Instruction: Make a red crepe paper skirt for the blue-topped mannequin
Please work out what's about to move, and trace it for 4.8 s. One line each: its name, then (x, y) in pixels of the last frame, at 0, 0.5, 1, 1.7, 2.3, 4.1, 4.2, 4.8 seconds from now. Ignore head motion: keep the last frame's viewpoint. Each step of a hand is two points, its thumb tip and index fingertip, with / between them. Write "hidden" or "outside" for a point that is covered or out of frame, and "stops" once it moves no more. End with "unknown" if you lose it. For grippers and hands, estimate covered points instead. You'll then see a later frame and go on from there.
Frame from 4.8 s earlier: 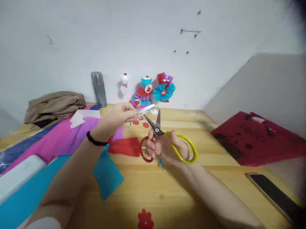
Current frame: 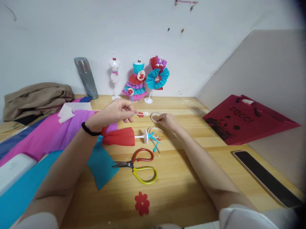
blue-topped mannequin with red paper skirt: (118, 137) (118, 137) (118, 137) (118, 137) (123, 139) (135, 137) (132, 146) (132, 153)
thin white tape strip: (139, 113) (137, 115) (141, 117) (135, 123) (139, 131) (161, 159) (158, 147) (146, 153)
left hand: (135, 115)/(131, 117) (135, 114)/(131, 116) (139, 119)/(134, 122) (129, 125)/(128, 126) (115, 142)/(115, 144) (119, 155)/(114, 161) (111, 157)/(105, 162) (112, 155)/(107, 158)
right hand: (158, 121)/(156, 123) (155, 119)/(155, 120) (145, 124)/(145, 118) (136, 121)/(144, 124) (141, 129)/(144, 128) (162, 161)/(169, 163) (161, 148)/(167, 147) (149, 153)/(156, 149)

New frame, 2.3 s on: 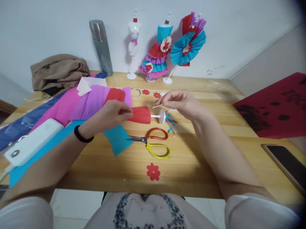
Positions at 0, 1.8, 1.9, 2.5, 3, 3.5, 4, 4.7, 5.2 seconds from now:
blue-topped mannequin with red paper skirt: (138, 115) (153, 113) (149, 122) (147, 129) (148, 123) (153, 126) stops
thin white tape strip: (158, 106) (190, 131) (185, 119) (167, 127) (162, 124) (158, 114) (156, 114) (156, 117) (153, 120)
left hand: (132, 116)/(131, 118) (136, 127)/(131, 132) (128, 129)/(122, 132) (128, 128)/(123, 130) (129, 114)/(124, 116) (149, 116)/(145, 123) (156, 120)/(148, 124) (150, 121)/(142, 126) (148, 122)/(143, 127)
right hand: (161, 105)/(164, 104) (193, 132)/(200, 135) (191, 120)/(197, 120) (170, 127)/(179, 125) (166, 123)/(170, 121) (159, 111)/(166, 113) (158, 113)/(165, 115) (161, 117)/(166, 117) (163, 120)/(168, 123)

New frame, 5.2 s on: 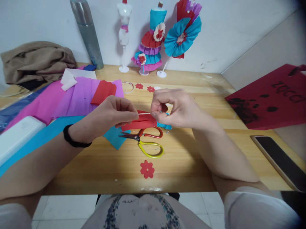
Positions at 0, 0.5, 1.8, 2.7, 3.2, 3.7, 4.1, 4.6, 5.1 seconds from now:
blue-topped mannequin with red paper skirt: (143, 122) (143, 122) (143, 122) (134, 121) (137, 121) (138, 120) stops
thin white tape strip: (144, 114) (143, 115) (146, 112) (139, 112) (144, 112) (144, 110) (145, 109) (145, 108) (149, 106)
left hand: (139, 117)/(133, 122) (131, 114)/(129, 111) (135, 111)/(133, 116) (131, 108)/(128, 110) (123, 120)/(120, 123) (126, 121)/(121, 119) (122, 117)/(120, 115) (121, 114)/(121, 114) (121, 114)/(121, 115)
right hand: (155, 114)/(161, 117) (157, 115)/(160, 120) (153, 113)/(160, 113) (140, 126)/(150, 125) (149, 118)/(153, 115) (149, 115)/(152, 113) (150, 115)/(154, 112) (151, 114)/(154, 112) (153, 112)/(158, 112)

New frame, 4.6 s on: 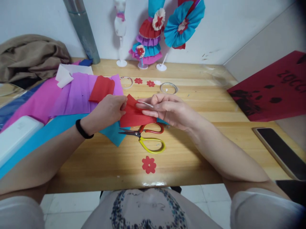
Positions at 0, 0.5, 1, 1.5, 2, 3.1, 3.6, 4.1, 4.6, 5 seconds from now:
blue-topped mannequin with red paper skirt: (138, 114) (138, 115) (138, 115) (134, 116) (131, 115) stops
thin white tape strip: (145, 104) (149, 101) (149, 107) (133, 116) (130, 113) stops
left hand: (120, 111)/(120, 111) (120, 111)/(121, 111) (121, 111)/(123, 111) (121, 111)/(121, 110) (120, 111)/(123, 110) (121, 110)/(124, 109) (119, 109)/(126, 109) (122, 106)/(127, 108) (122, 112)/(127, 108) (121, 112)/(124, 109)
right hand: (152, 109)/(155, 107) (154, 107)/(159, 107) (155, 113)/(164, 113) (141, 115)/(142, 120) (139, 114)/(139, 117) (137, 111)/(137, 114) (137, 111)/(137, 114) (137, 110)/(136, 114) stops

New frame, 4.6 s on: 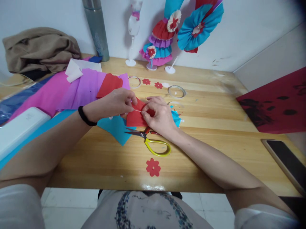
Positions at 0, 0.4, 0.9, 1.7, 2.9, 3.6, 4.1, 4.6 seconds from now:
left hand: (130, 110)/(135, 107) (129, 110)/(132, 108) (127, 111)/(133, 109) (127, 111)/(132, 110) (129, 107)/(133, 110) (128, 108)/(132, 110) (127, 109)/(130, 111) (130, 109)/(126, 114)
right hand: (144, 111)/(143, 114) (142, 111)/(142, 114) (142, 111)/(141, 113) (146, 107)/(144, 113) (137, 114)/(136, 113) (141, 112)/(139, 114) stops

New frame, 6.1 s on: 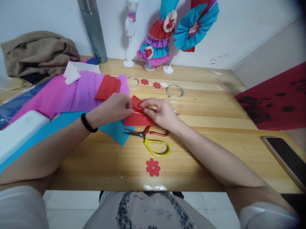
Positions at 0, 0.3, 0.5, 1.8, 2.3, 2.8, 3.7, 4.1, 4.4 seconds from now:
white tape roll: (175, 91) (175, 91) (175, 91) (175, 91) (175, 91) (175, 91) (175, 90) (176, 84) (167, 81)
blue-topped mannequin with red paper skirt: (139, 115) (138, 116) (138, 116) (143, 115) stops
left hand: (129, 110)/(128, 113) (130, 109)/(129, 112) (132, 108)/(128, 111) (129, 113)/(126, 115) (132, 110)/(125, 113) (132, 105)/(126, 110) (138, 101)/(139, 97) (137, 99)/(139, 98) (140, 98)/(141, 98)
right hand: (144, 110)/(137, 109) (142, 111)/(137, 111) (143, 112)/(139, 114) (146, 99)/(142, 110) (152, 91)/(147, 105) (149, 98)/(145, 106) (179, 98)/(176, 98) (179, 90)/(180, 91) (180, 86)/(178, 88)

